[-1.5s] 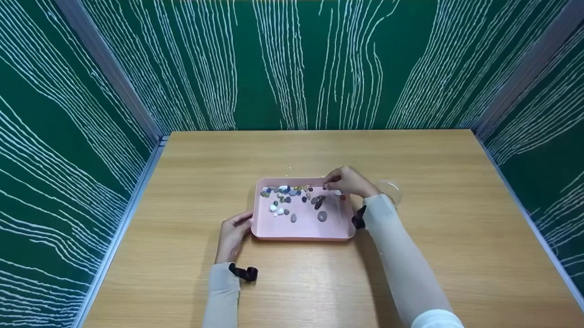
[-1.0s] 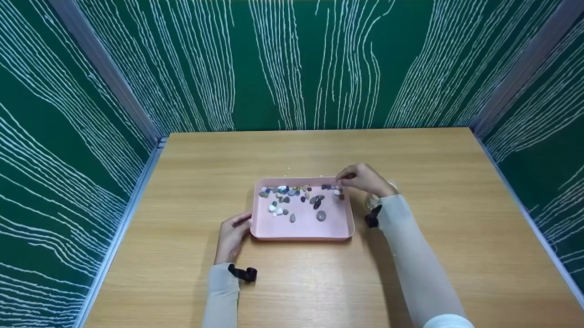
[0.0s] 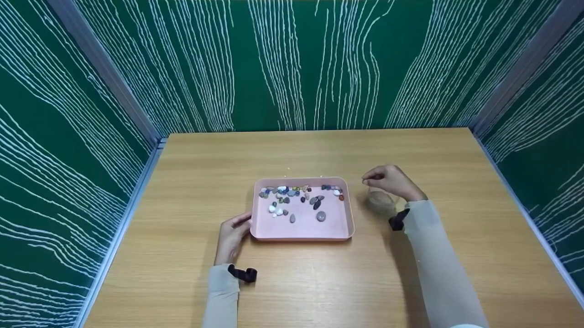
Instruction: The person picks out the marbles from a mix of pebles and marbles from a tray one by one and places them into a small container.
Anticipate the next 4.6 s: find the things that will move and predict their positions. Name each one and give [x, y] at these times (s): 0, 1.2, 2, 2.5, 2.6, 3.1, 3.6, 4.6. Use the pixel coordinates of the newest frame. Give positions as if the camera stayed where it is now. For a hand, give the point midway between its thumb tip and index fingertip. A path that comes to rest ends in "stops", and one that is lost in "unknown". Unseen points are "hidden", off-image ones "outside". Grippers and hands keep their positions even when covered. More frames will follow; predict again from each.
clear glass marble: [363, 181] [383, 185] hidden hidden hidden hidden hidden hidden
right hand: [376, 180] [393, 182] [397, 182] [396, 183] [396, 183] [396, 182] [392, 181] [378, 176]

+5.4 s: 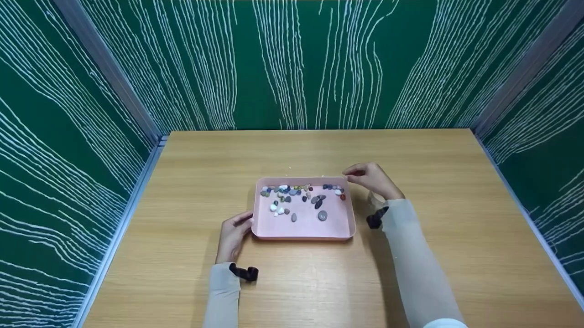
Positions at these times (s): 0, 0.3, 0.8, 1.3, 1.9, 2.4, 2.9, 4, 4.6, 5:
right hand: [357, 174] [348, 175] [335, 177] [324, 181] [313, 185] [310, 188] [309, 189] [310, 195] [311, 194] [314, 191]

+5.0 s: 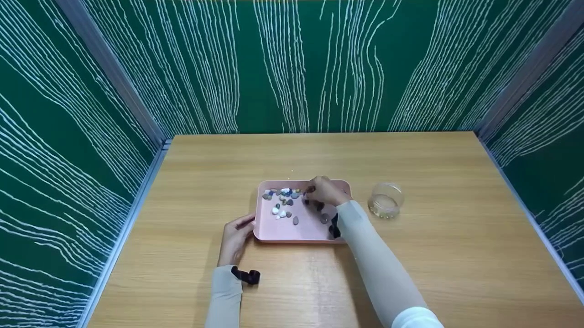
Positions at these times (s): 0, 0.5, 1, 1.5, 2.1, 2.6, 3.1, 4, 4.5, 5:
pale glass marble: [305, 194] [310, 191] [319, 187] [330, 186] [344, 184] [361, 186] [373, 187] [388, 189] [392, 189] [396, 189]
right hand: [316, 194] [321, 192] [331, 186] [342, 185] [357, 184] [372, 184] [385, 186] [399, 187] [403, 187] [408, 188]

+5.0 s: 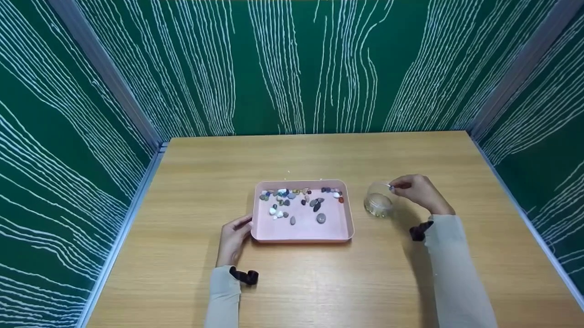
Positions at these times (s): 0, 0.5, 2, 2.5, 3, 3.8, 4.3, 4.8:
pale glass marble: [391, 188] [387, 202] hidden hidden hidden hidden hidden hidden
right hand: [402, 186] [404, 187] [394, 185] [378, 182] [363, 180] [345, 183] [340, 185] [340, 190]

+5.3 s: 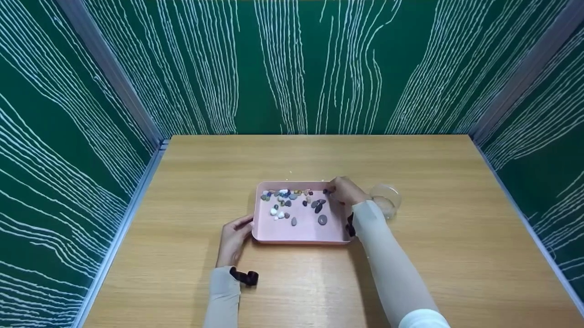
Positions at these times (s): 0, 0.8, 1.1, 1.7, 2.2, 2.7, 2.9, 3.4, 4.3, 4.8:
blue glass marble: [328, 191] [327, 192] [326, 193] [326, 191] [330, 187] [339, 182] [344, 180] [358, 180] [379, 185] [385, 187]
right hand: [342, 193] [339, 199] [339, 198] [338, 193] [341, 189] [351, 181] [357, 180] [369, 179] [390, 183] [395, 185]

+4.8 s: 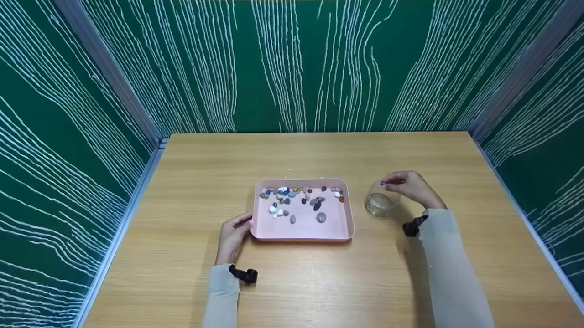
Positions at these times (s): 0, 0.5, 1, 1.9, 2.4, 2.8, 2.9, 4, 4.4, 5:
blue glass marble: [383, 184] [375, 197] stops
right hand: [394, 182] [397, 184] [395, 182] [390, 181] [381, 178] [368, 175] [366, 175] [330, 179] [320, 182] [312, 187]

